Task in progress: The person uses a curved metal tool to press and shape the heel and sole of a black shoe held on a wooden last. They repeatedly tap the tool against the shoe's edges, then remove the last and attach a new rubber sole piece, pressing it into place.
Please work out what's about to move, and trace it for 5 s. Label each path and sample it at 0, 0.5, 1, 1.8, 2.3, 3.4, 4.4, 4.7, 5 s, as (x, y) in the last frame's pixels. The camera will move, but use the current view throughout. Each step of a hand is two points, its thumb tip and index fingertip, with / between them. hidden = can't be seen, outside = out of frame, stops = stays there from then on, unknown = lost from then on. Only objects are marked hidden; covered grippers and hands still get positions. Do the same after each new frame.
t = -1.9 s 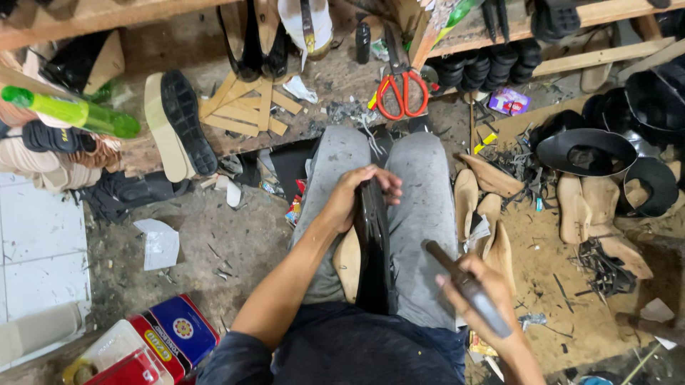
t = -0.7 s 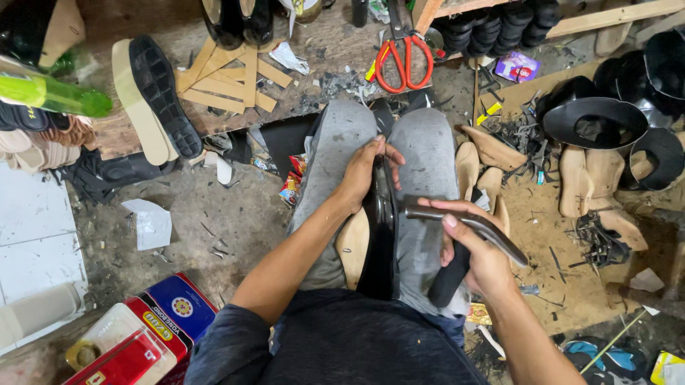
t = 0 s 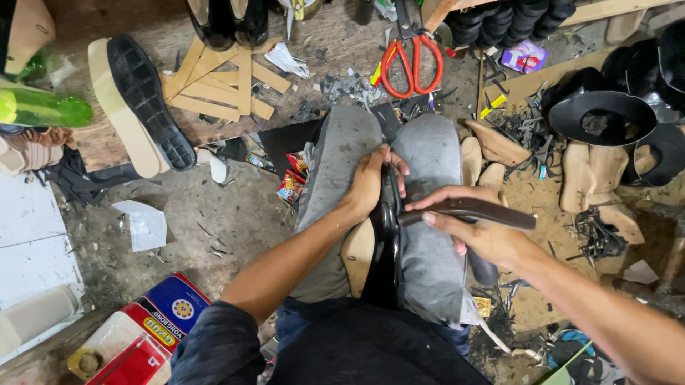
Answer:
black shoe on wooden last: (380, 237) (386, 239) (385, 224) (386, 246) outside (462, 366) outside (463, 382) (465, 378)
curved metal hammer with black handle: (469, 211) (476, 231) (468, 188) (468, 165) outside outside outside outside outside
left hand: (381, 142)/(400, 170) (388, 149)/(406, 175) (385, 130)/(407, 158) (385, 152)/(405, 174) (475, 371)/(527, 315) (504, 329)/(539, 311) (508, 364)/(531, 345) (512, 358)/(537, 339) (479, 344)/(516, 307)
right hand: (429, 219)/(420, 211) (438, 229)/(431, 217) (443, 182)/(432, 178) (429, 173)/(423, 167) outside/(559, 357) outside outside outside/(541, 359) outside/(538, 360)

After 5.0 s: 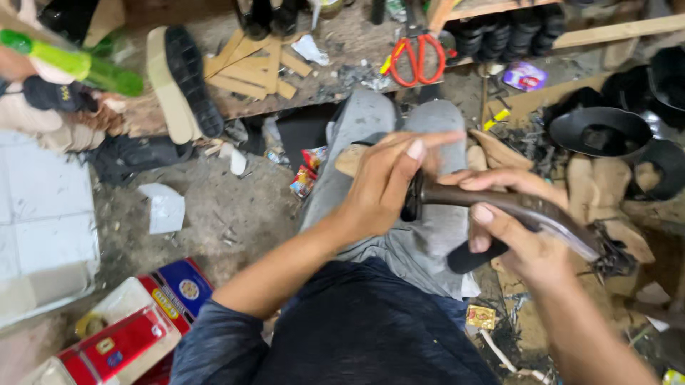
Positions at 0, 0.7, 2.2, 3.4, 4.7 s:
black shoe on wooden last: (407, 195) (392, 198) (399, 180) (397, 180) (395, 174)
curved metal hammer with black handle: (508, 209) (484, 280) (491, 272) (487, 242) (465, 161)
left hand: (413, 149)/(446, 137) (398, 206)/(396, 196) (410, 206)/(397, 186) (411, 207)/(401, 188) (408, 202)/(401, 183)
right hand: (472, 211)/(465, 185) (470, 282)/(458, 261) (463, 261)/(458, 250) (457, 236)/(453, 229) (438, 157)/(437, 153)

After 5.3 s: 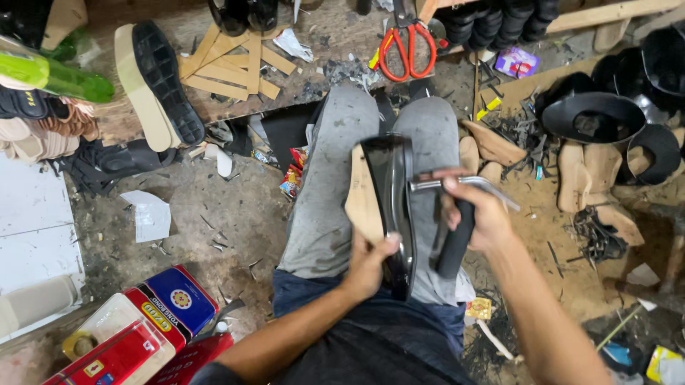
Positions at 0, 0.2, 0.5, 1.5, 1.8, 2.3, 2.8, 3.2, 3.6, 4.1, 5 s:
black shoe on wooden last: (387, 209) (386, 222) (382, 216) (376, 168) (374, 164) (368, 190) (387, 139) (391, 152) (387, 155) (390, 158) (357, 198)
curved metal hammer with black handle: (464, 190) (463, 217) (468, 206) (450, 140) (451, 110) (448, 145) (475, 167) (507, 190) (503, 182) (485, 189) (446, 233)
left hand: (395, 231)/(378, 199) (366, 194)/(355, 156) (386, 158)/(396, 150) (385, 124)/(388, 120) (384, 121)/(387, 116) (370, 123)/(377, 129) (391, 111)/(398, 103) (399, 141)/(401, 129) (397, 152)/(400, 135) (400, 164)/(401, 145) (332, 184)/(330, 167)
right hand: (450, 182)/(437, 176) (453, 211)/(438, 204) (456, 203)/(448, 194) (432, 136)/(427, 133) (429, 112)/(426, 111) (432, 143)/(426, 136) (475, 168)/(463, 148) (470, 187)/(467, 167) (471, 189)/(467, 171) (474, 193)/(461, 173) (437, 238)/(425, 223)

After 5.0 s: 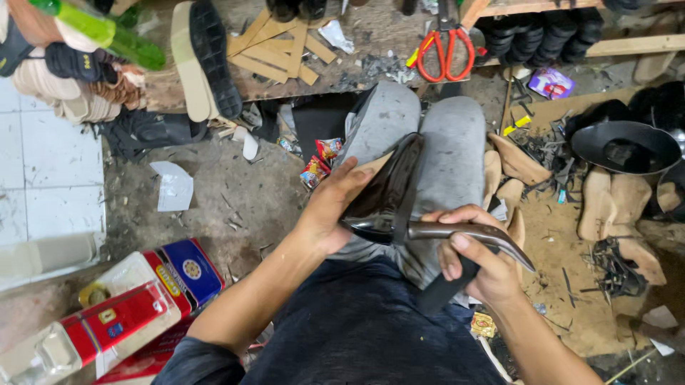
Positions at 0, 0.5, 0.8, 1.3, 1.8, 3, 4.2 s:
black shoe on wooden last: (385, 192) (404, 186) (404, 181) (406, 171) (409, 169) stops
curved metal hammer with black handle: (473, 235) (489, 257) (490, 257) (479, 237) (481, 221) (485, 170) (501, 113)
left hand: (364, 174)/(363, 159) (393, 203)/(409, 199) (395, 204)/(400, 196) (403, 200)/(401, 185) (403, 201)/(401, 187) (407, 198)/(402, 184) (409, 194)/(404, 177)
right hand: (463, 238)/(452, 223) (478, 254)/(466, 243) (454, 253)/(452, 241) (464, 230)/(454, 225) (463, 214)/(458, 210) (462, 158)/(462, 156) (459, 119)/(461, 110)

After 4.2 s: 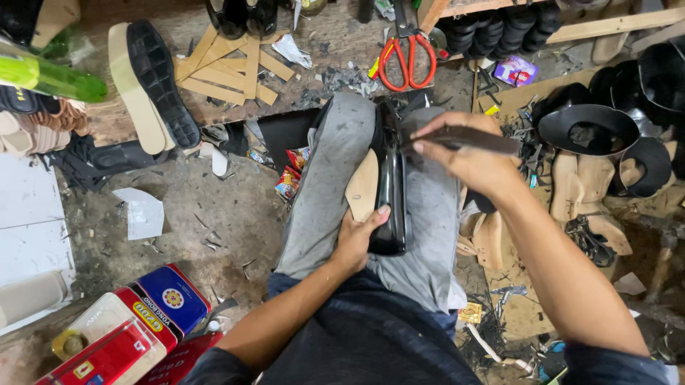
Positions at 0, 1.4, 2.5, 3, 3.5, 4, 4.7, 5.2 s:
black shoe on wooden last: (383, 182) (366, 222) (370, 218) (370, 212) (367, 214) (365, 227) (369, 156) (364, 142)
curved metal hammer with black handle: (466, 138) (447, 198) (447, 184) (442, 120) (464, 153) (440, 164) (550, 186) (613, 181)
left hand: (384, 213)/(377, 194) (377, 130)/(392, 157) (383, 130)/(396, 157) (376, 125)/(399, 152) (374, 125)/(395, 157) (375, 131)/(398, 155) (406, 185)/(389, 109) (398, 173)/(379, 102)
right hand: (424, 145)/(426, 135) (413, 201)/(412, 192) (421, 181)/(422, 177) (420, 130)/(416, 125) (433, 152)/(433, 140) (417, 167)/(421, 163) (510, 245)/(516, 197) (546, 238)/(510, 218)

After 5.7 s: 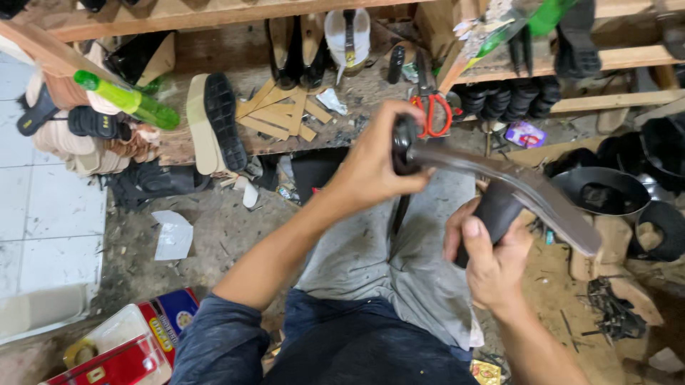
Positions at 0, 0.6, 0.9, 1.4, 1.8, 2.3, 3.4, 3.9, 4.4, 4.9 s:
black shoe on wooden last: (404, 144) (379, 108) (428, 191) (458, 220) (451, 217) (425, 214) (417, 237) (446, 210) (500, 208) (510, 222)
curved metal hammer with black handle: (512, 182) (456, 298) (420, 340) stops
left hand: (427, 176)/(413, 115) (420, 137)/(388, 72) (439, 150)/(410, 100) (399, 130)/(440, 125) (390, 129)/(422, 131) (386, 111)/(418, 119) (404, 143)/(433, 158) (427, 159)/(448, 150) (520, 230)/(533, 189) (530, 239)/(552, 206)
right hand: (485, 224)/(474, 222) (471, 307)/(458, 304) (441, 286)/(506, 267) (441, 279)/(507, 247) (439, 273)/(495, 245) (408, 282)/(470, 241) (453, 226)/(463, 224) (401, 273)/(509, 207) (448, 239)/(548, 200) (460, 231)/(545, 206)

